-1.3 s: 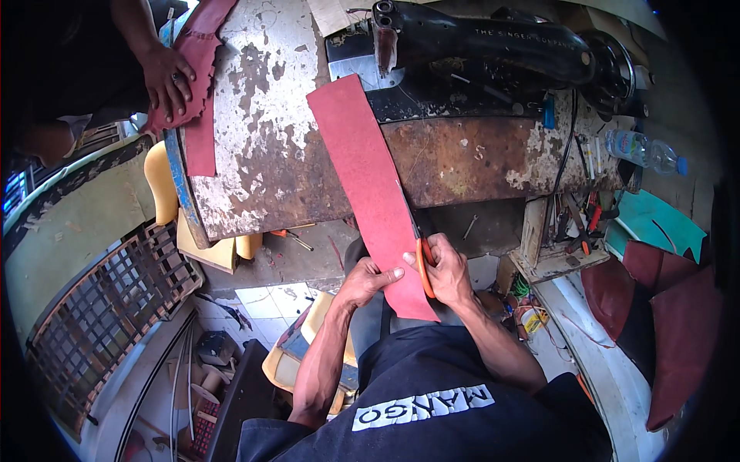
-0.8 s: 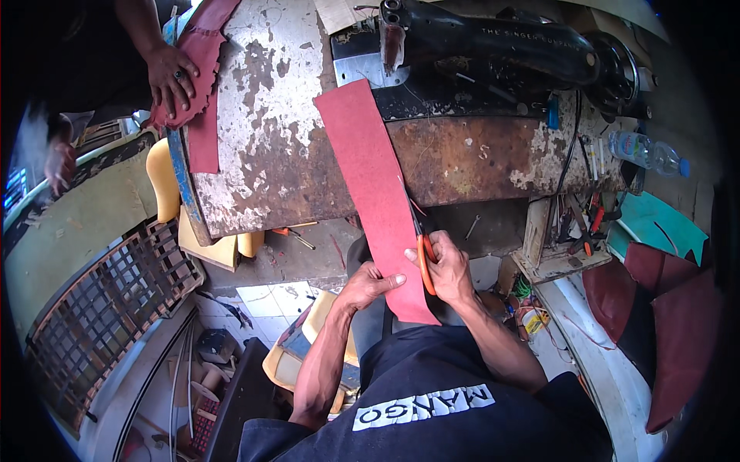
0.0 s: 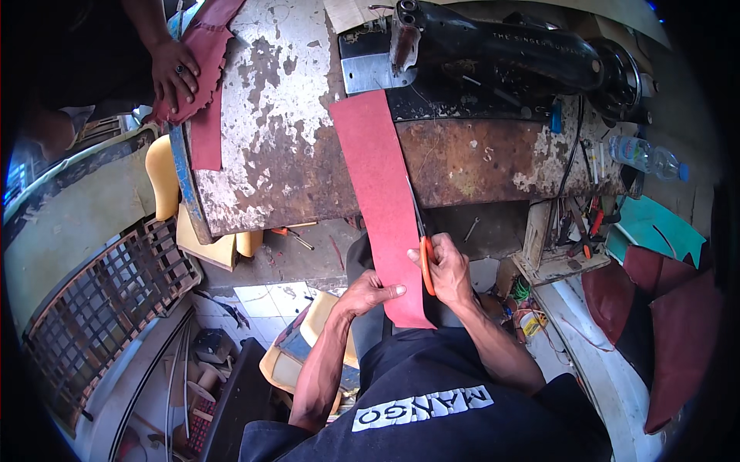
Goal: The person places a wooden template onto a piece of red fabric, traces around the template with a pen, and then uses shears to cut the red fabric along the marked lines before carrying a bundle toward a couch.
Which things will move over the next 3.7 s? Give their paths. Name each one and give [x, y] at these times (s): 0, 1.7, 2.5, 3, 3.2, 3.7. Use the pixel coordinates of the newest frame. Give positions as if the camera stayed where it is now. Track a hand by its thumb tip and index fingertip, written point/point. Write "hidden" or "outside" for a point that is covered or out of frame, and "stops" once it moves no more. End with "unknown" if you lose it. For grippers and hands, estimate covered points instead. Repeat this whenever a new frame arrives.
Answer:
wide red fabric piece: [383, 206] [390, 228] [390, 241] [389, 245] [389, 247] [396, 249]
orange-handled shears: [423, 240] [422, 234] [416, 230] [416, 224] stops
left hand: [403, 288]/[410, 280] [401, 314]/[404, 309] [398, 325]/[400, 320] [398, 328]/[399, 322] [397, 331]/[397, 323] [400, 334]/[403, 325]
right hand: [409, 251]/[429, 249] [407, 244]/[427, 245] [404, 237]/[423, 241] [402, 230]/[422, 234] [402, 232]/[421, 237] [404, 225]/[419, 230]

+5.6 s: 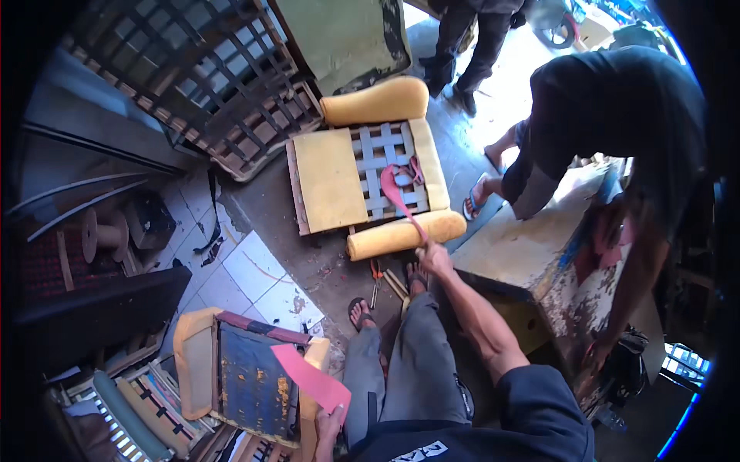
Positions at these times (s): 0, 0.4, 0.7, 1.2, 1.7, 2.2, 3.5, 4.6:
wide red fabric piece: [310, 379] [358, 412] [381, 375] [337, 371] [326, 422] [402, 388] [618, 320] [618, 320]
long narrow red fabric strip: [393, 192] [397, 189] [435, 208] [661, 211] [606, 260] hidden hidden hidden
left hand: [339, 402]/[336, 399] [361, 417]/[360, 415] [368, 387]/[363, 381] [313, 334]/[312, 328] [317, 356]/[313, 345] [383, 335]/[390, 312] [276, 259]/[283, 254] [256, 301]/[260, 301]
right hand: [419, 251]/[427, 248] [422, 232]/[429, 230] [438, 255]/[437, 262] [701, 326]/[697, 318] [476, 319]/[469, 315] [414, 342]/[412, 298] [434, 277]/[450, 265] [436, 312]/[441, 309]

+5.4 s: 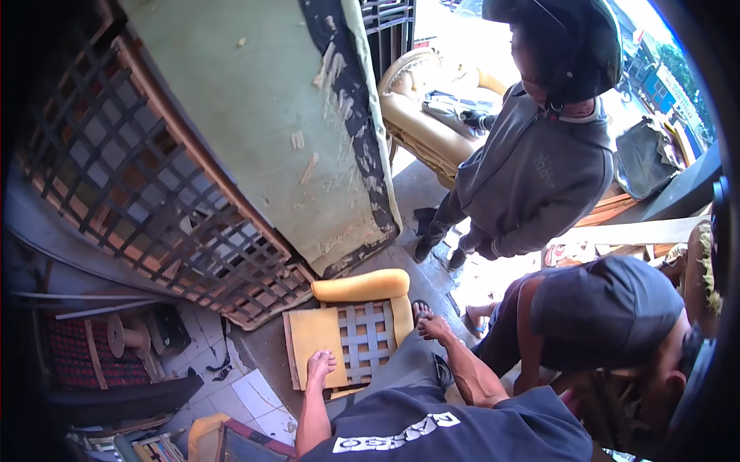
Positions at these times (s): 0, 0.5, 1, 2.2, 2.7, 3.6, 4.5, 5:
left hand: [329, 351]/[333, 352] [362, 296]/[364, 299] [384, 194]/[387, 196] [285, 139]/[269, 132] unknown
right hand: [420, 316]/[419, 317] [459, 249]/[455, 251] [464, 214]/[462, 216] [441, 103]/[447, 104] [449, 102]/[452, 109] [453, 109]/[451, 110] [416, 183]/[417, 177] [461, 246]/[460, 249]

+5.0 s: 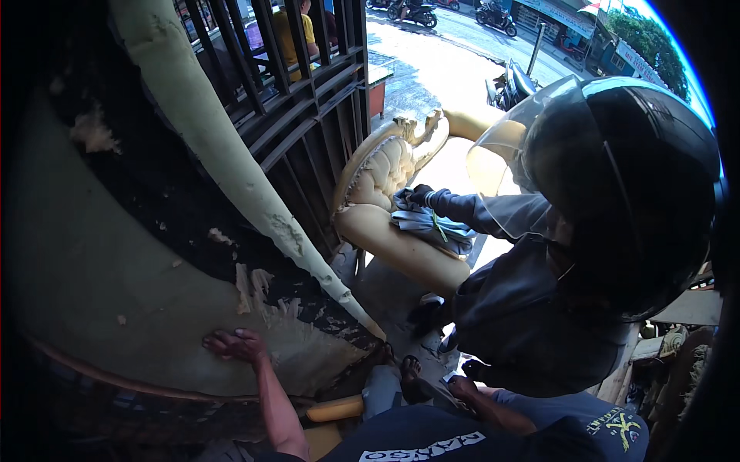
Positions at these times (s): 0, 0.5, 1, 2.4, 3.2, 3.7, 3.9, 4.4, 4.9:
right hand: [447, 384]/[447, 381] [433, 396]/[431, 395] [426, 392]/[425, 391] [444, 374]/[445, 375] [444, 370]/[442, 373] [423, 249]/[426, 251] [429, 236]/[429, 236] [442, 384]/[442, 387] [444, 351]/[440, 348]

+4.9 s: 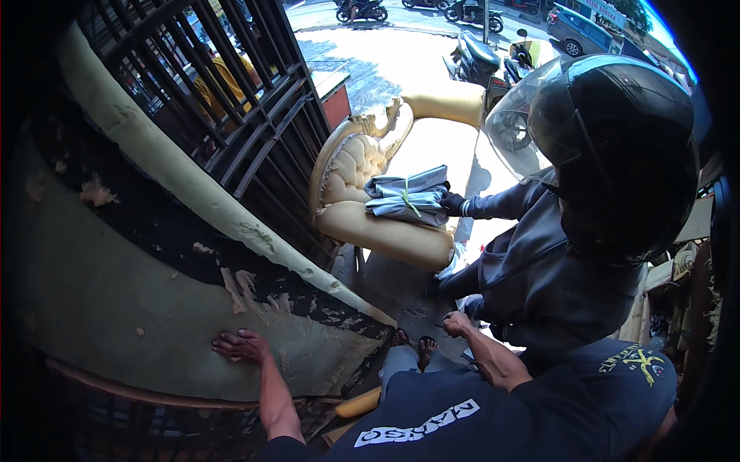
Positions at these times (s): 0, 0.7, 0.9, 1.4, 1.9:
left hand: [237, 328]/[219, 331] [241, 336]/[226, 338] [321, 282]/[310, 276] [384, 171]/[382, 168] [396, 202]/[404, 193]
right hand: [445, 321]/[442, 320] [463, 333]/[462, 332] [462, 317]/[460, 316] [412, 195]/[413, 197] [407, 228]/[398, 213]

